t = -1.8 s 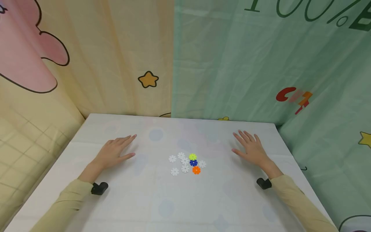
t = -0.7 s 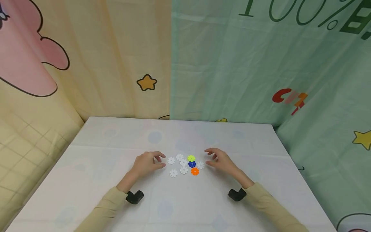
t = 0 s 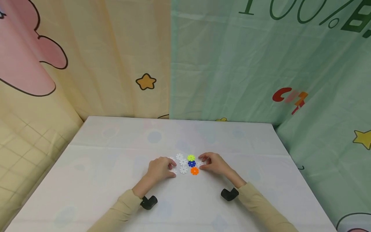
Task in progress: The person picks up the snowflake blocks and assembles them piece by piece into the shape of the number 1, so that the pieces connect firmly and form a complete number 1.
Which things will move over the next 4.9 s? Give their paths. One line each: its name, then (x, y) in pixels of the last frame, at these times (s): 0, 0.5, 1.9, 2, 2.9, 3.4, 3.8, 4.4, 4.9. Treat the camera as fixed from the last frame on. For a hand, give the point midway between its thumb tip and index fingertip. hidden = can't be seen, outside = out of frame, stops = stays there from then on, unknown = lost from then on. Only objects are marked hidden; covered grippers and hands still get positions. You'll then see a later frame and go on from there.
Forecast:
white snowflake block: (173, 171) (173, 172) (179, 149) (180, 148) (184, 149) (185, 150) (185, 149) hidden hidden
white snowflake block: (201, 164) (200, 164) (193, 148) (192, 147) (188, 144) (189, 144) (188, 144) (179, 146) (176, 146)
left hand: (174, 173) (173, 174) (177, 149) (178, 148) (182, 148) (184, 148) (184, 146) (178, 148) (175, 147)
right hand: (198, 164) (198, 166) (193, 147) (192, 146) (189, 144) (189, 146) (189, 143) (189, 148) (190, 158)

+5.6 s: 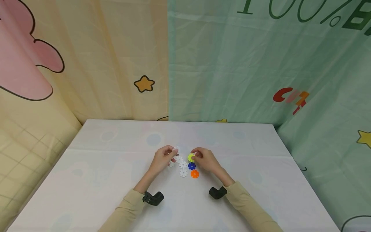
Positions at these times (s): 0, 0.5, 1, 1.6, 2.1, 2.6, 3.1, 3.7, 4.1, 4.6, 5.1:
white snowflake block: (176, 151) (177, 150) (179, 150) (180, 150) (180, 149) (178, 151) (175, 150) (169, 151) (169, 152) (170, 153) hidden
yellow snowflake block: (191, 157) (191, 145) (186, 144) (185, 147) (185, 147) (183, 148) (179, 148) (174, 148) (174, 149) (175, 150) (179, 150)
orange snowflake block: (195, 173) (195, 173) (195, 173) (195, 173) (195, 173) (195, 173) (195, 173) (195, 173) (194, 174) (195, 173) (195, 156)
right hand: (190, 157) (190, 143) (186, 143) (183, 145) (184, 144) (185, 144) (191, 153) (192, 171) (191, 175) (194, 174) (193, 156)

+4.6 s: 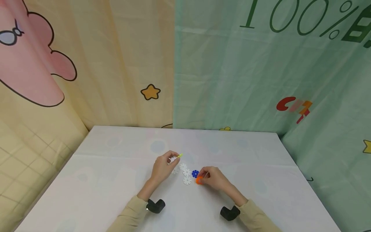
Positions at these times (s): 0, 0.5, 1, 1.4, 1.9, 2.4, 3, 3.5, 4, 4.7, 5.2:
orange snowflake block: (199, 180) (199, 163) (193, 152) (191, 150) (189, 152) (189, 153) (188, 155) (184, 154) (181, 154) (182, 156) (186, 159)
blue snowflake block: (195, 173) (195, 173) (195, 173) (195, 173) (195, 173) (195, 173) (195, 173) (195, 173) (195, 173) (196, 173) (198, 164)
left hand: (178, 158) (182, 157) (184, 158) (184, 159) (185, 157) (185, 157) (186, 158) (183, 157) (180, 156) (180, 158) (184, 162)
right hand: (198, 181) (197, 162) (192, 150) (190, 148) (189, 150) (188, 149) (189, 152) (192, 157) (193, 169) (195, 173) (197, 163)

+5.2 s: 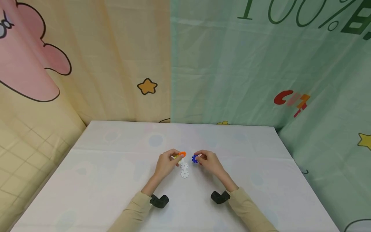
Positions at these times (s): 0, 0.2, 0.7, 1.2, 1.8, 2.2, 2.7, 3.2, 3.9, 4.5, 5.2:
orange snowflake block: (183, 154) (183, 154) (186, 153) (186, 153) (185, 152) (184, 153) (180, 153) (173, 152) (172, 154) (171, 152) (173, 155)
blue snowflake block: (195, 159) (195, 154) (193, 147) (191, 147) (189, 148) (188, 148) (185, 150) (179, 149) (176, 150) (177, 149) (180, 151)
white snowflake block: (184, 174) (184, 174) (184, 174) (184, 174) (184, 174) (184, 174) (184, 174) (184, 174) (184, 174) (185, 172) (188, 152)
left hand: (181, 157) (182, 157) (184, 156) (185, 156) (184, 155) (184, 155) (183, 154) (177, 152) (176, 152) (176, 151) (179, 153)
right hand: (194, 157) (194, 153) (192, 146) (190, 146) (189, 148) (189, 148) (187, 148) (184, 160) (183, 174) (183, 172) (188, 151)

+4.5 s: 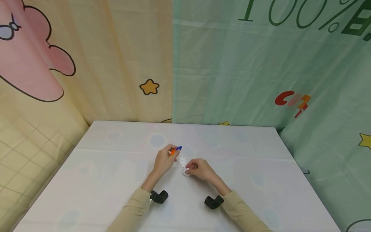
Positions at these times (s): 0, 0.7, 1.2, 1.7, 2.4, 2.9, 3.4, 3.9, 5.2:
white snowflake block: (186, 171) (190, 151) (190, 147) (189, 148) (188, 149) (186, 149) (178, 145) (181, 147) (183, 147)
white snowflake block: (184, 166) (184, 166) (184, 166) (184, 166) (184, 166) (184, 166) (184, 166) (185, 163) (191, 144)
right hand: (185, 172) (189, 151) (189, 145) (187, 146) (187, 147) (187, 147) (186, 154) (184, 164) (190, 142)

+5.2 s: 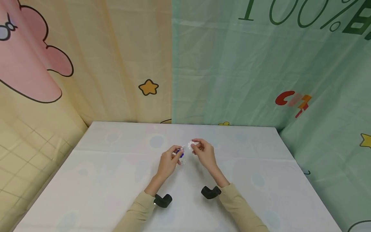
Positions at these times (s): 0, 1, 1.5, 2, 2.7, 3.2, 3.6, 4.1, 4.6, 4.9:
blue snowflake block: (180, 153) (181, 156) (181, 156) (179, 156) (173, 156) hidden hidden hidden hidden hidden
white snowflake block: (183, 148) (183, 149) (183, 150) (180, 149) (177, 150) (171, 150) (170, 150) (171, 151) hidden hidden
white snowflake block: (191, 146) (187, 145) (187, 146) (185, 146) (183, 148) (177, 146) (175, 146) (176, 148) stops
white snowflake block: (182, 162) (182, 162) (182, 162) (182, 162) (182, 162) (182, 162) (181, 161) (182, 160) (188, 147) (187, 144)
left hand: (182, 151) (183, 152) (182, 152) (180, 149) (178, 151) (176, 149) (175, 148) (176, 148) (178, 150) (179, 151)
right hand: (190, 143) (187, 142) (186, 144) (186, 143) (184, 145) (181, 155) (180, 161) (182, 159) (187, 145) (186, 142)

